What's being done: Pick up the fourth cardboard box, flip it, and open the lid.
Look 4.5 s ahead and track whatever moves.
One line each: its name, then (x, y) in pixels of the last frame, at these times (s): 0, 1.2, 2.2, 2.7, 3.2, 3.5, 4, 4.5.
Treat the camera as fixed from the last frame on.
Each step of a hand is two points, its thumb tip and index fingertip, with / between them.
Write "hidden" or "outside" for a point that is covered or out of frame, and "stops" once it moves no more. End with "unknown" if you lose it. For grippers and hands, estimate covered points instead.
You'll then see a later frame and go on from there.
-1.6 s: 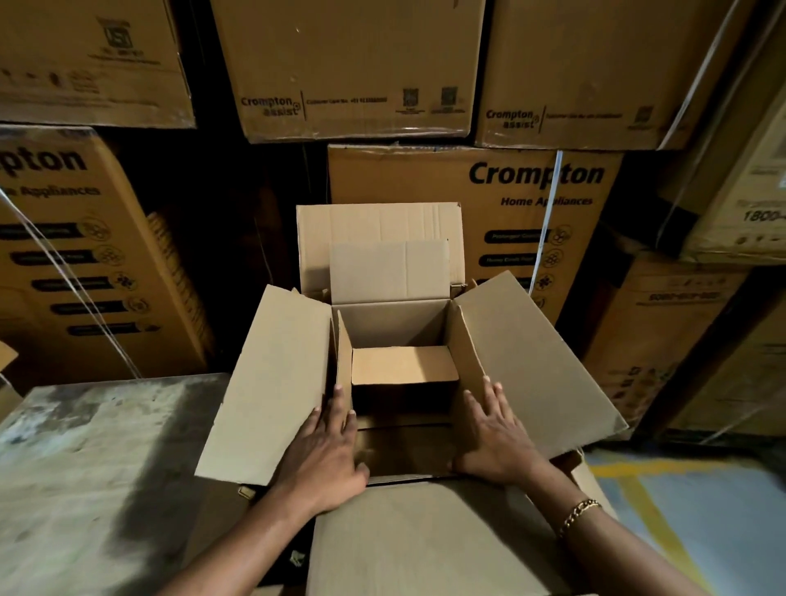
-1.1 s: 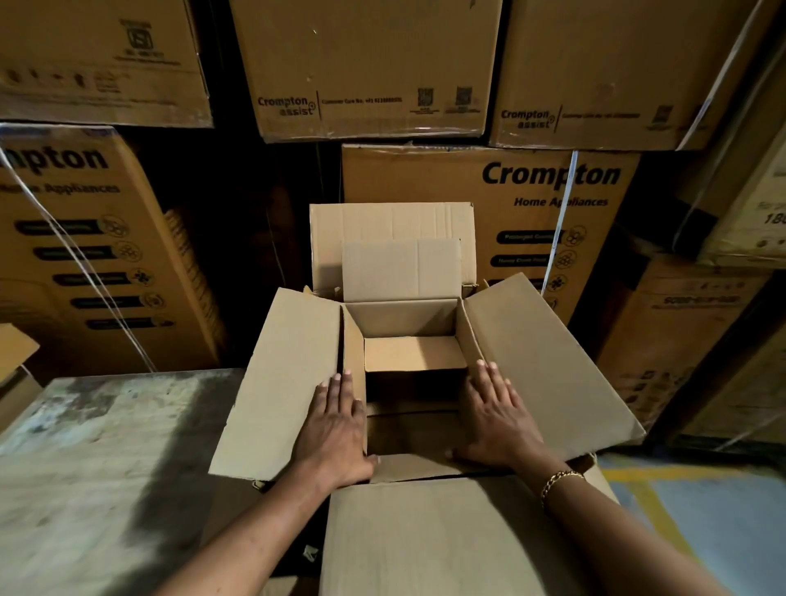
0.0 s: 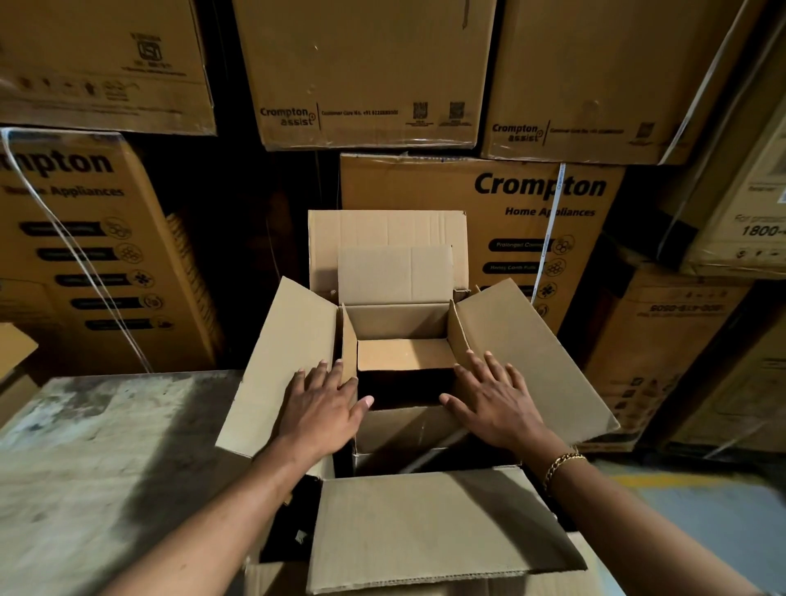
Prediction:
left hand: (369, 394)/(356, 373) (351, 401)/(337, 369) (395, 365)/(386, 344) (389, 353)/(382, 321) (387, 357)/(387, 329) (381, 347)/(380, 326) (390, 349)/(385, 319) (392, 351)/(385, 320)
right hand: (445, 393)/(455, 360) (427, 383)/(437, 365) (414, 387)/(417, 364) (416, 350)/(418, 315) (411, 337)/(414, 306) (415, 336)/(419, 314) (410, 383)/(423, 398) (412, 399)/(419, 407)

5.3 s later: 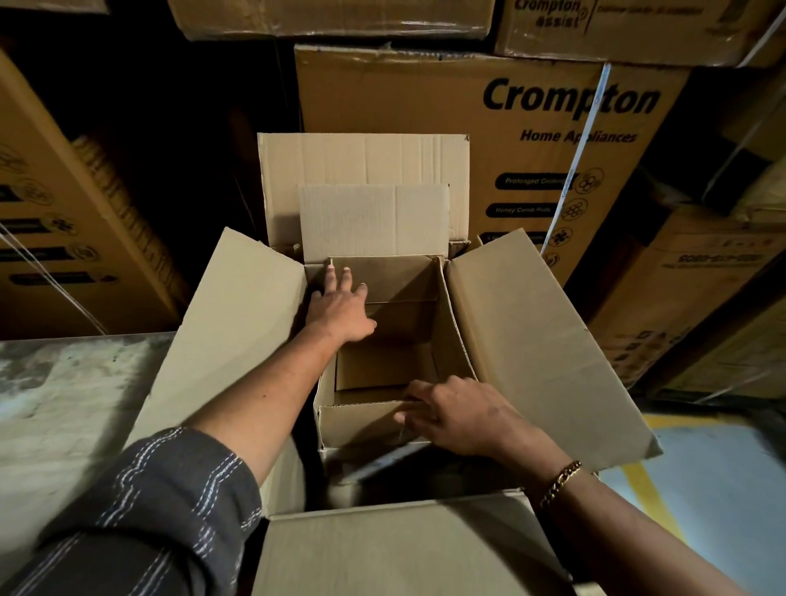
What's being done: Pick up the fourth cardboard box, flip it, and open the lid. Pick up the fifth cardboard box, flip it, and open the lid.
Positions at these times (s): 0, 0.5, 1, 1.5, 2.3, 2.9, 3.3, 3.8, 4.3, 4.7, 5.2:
plain brown medium cardboard box: (387, 362) (390, 381) stops
left hand: (372, 321)/(363, 281) (369, 315)/(359, 276) (347, 314)/(326, 270) outside unknown
right hand: (397, 413)/(408, 400) (392, 408)/(398, 377) (390, 345)/(397, 299) (61, 331)/(116, 245) unknown

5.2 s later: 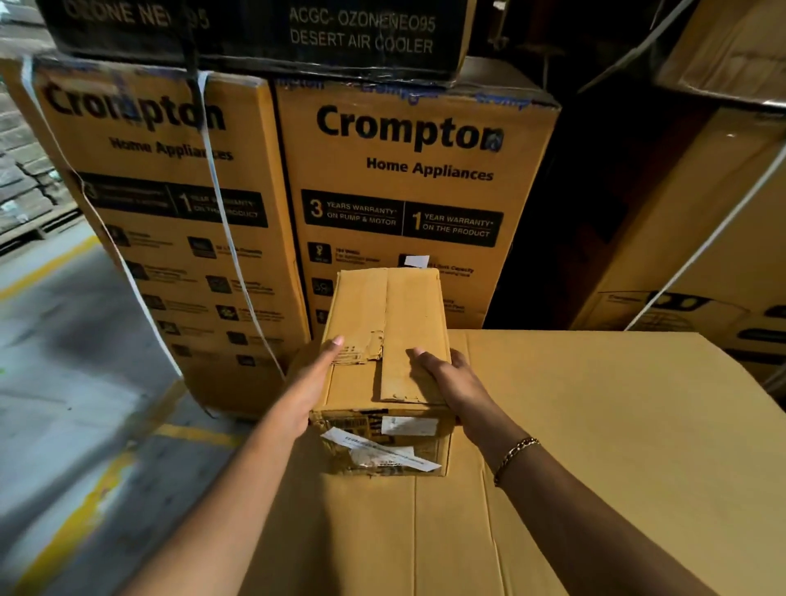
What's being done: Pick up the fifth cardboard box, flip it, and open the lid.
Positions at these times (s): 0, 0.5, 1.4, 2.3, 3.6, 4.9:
small yellow-brown cardboard box with white labels: (384, 369) (456, 351) outside hidden outside outside
left hand: (346, 334)/(326, 351) (435, 343)/(393, 349) unknown
right hand: (416, 349)/(438, 352) (521, 368)/(523, 352) unknown

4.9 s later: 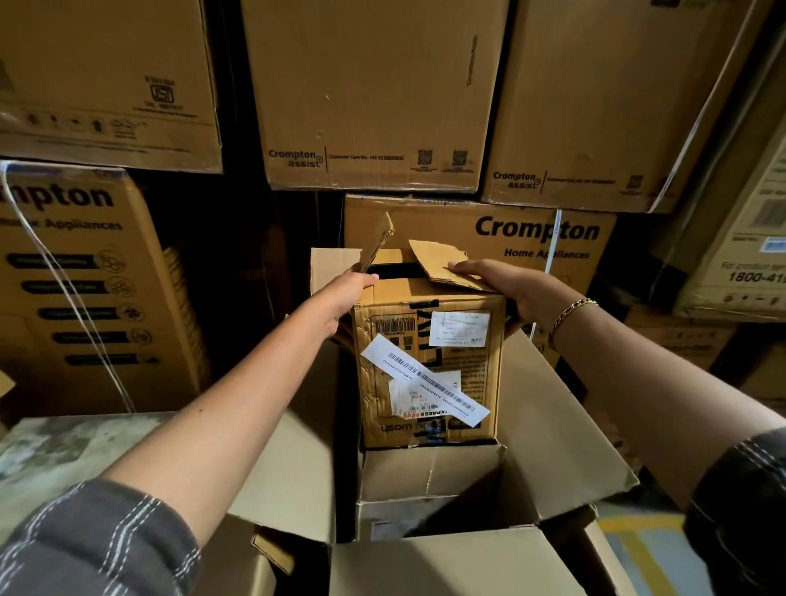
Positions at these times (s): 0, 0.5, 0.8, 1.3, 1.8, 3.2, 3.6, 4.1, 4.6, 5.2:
small yellow-brown cardboard box with white labels: (429, 350) (415, 356) (411, 360) (401, 369) (379, 376) (429, 401) (428, 398) (416, 404) (420, 406) (424, 423)
left hand: (380, 275)/(370, 285) (360, 277)/(362, 291) (357, 279)/(357, 292) (338, 308)/(342, 327) (319, 313)/(323, 329) (384, 385)/(366, 388) (389, 380)/(364, 361) (361, 408)/(351, 402) (350, 433)/(336, 401) (393, 442)/(344, 402)
right hand: (445, 268)/(468, 305) (433, 269)/(459, 304) (429, 272)/(455, 306) (402, 280)/(433, 307) (386, 286)/(413, 317) (440, 375)/(463, 374) (435, 390)/(454, 383) (467, 383)/(467, 379) (499, 422)/(492, 402) (472, 477)/(470, 468)

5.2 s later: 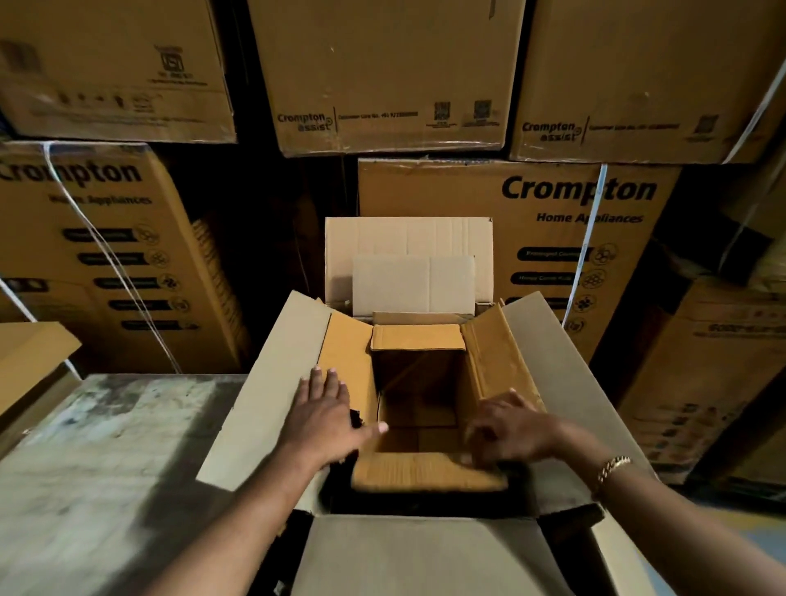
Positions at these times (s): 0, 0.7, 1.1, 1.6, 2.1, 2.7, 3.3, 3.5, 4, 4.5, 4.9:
left hand: (385, 417)/(343, 374) (416, 452)/(382, 411) (418, 457)/(389, 432) (382, 471)/(365, 483) (420, 452)/(386, 393) (418, 457)/(378, 393) (407, 464)/(367, 401) (398, 460)/(364, 402) (373, 478)/(369, 411) (394, 468)/(362, 400) (378, 384)/(358, 343)
right hand: (461, 460)/(468, 449) (405, 386)/(424, 342) (420, 343)/(428, 301) (413, 334)/(430, 298) (442, 362)/(458, 317) (465, 413)/(485, 364) (440, 409)/(447, 364) (430, 375)/(435, 328) (418, 342)/(431, 304) stops

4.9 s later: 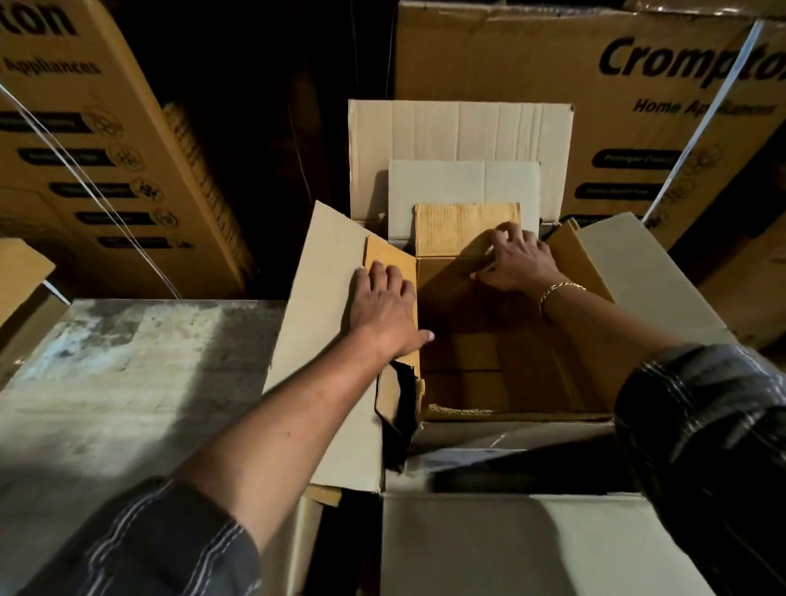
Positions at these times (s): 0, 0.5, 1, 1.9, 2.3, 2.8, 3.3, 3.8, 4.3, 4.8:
small yellow-brown cardboard box with white labels: (491, 334) (485, 338) (483, 333) (483, 321) (514, 377) (511, 349) (481, 325) (484, 326) (506, 353) (528, 363)
left hand: (435, 328)/(405, 276) (438, 292)/(442, 235) (442, 300)/(439, 239) (487, 355)/(442, 322) (545, 492)/(513, 440) (524, 422)/(509, 377) (463, 289)/(459, 230) (473, 298)/(461, 242) (516, 416)/(493, 387) (531, 427)/(490, 374)
right hand: (474, 277)/(491, 233) (490, 283)/(491, 230) (483, 281)/(491, 232) (507, 344)/(535, 303) (533, 461)/(525, 449) (511, 401)/(519, 384) (488, 281)/(497, 230) (481, 301)/(491, 247) (515, 431)/(515, 399) (546, 441)/(537, 381)

